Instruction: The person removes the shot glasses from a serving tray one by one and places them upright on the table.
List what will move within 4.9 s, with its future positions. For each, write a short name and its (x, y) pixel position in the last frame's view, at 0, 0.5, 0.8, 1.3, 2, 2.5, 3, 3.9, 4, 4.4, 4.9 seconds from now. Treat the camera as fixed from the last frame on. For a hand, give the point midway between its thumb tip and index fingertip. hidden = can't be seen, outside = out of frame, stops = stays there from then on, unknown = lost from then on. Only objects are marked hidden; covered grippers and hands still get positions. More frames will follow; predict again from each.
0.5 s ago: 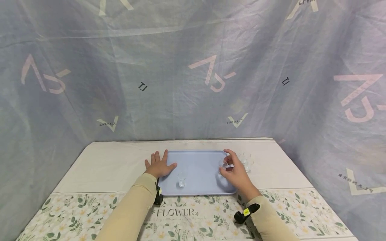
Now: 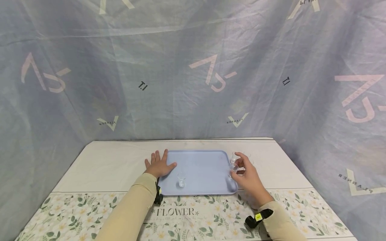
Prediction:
clear shot glass: (233, 172) (240, 174) (240, 175) stops
right hand: (234, 163) (242, 165) (241, 167) (242, 168) (244, 165) (242, 158) (223, 157) (190, 168) (187, 169) (180, 173) (179, 173)

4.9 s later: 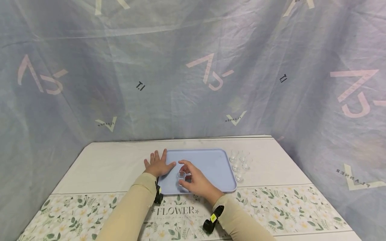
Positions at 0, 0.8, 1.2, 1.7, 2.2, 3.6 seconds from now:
clear shot glass: (181, 179) (193, 175) (207, 172) (226, 167) (242, 163) (251, 172)
right hand: (178, 172) (191, 168) (206, 164) (226, 159) (244, 154) (253, 163)

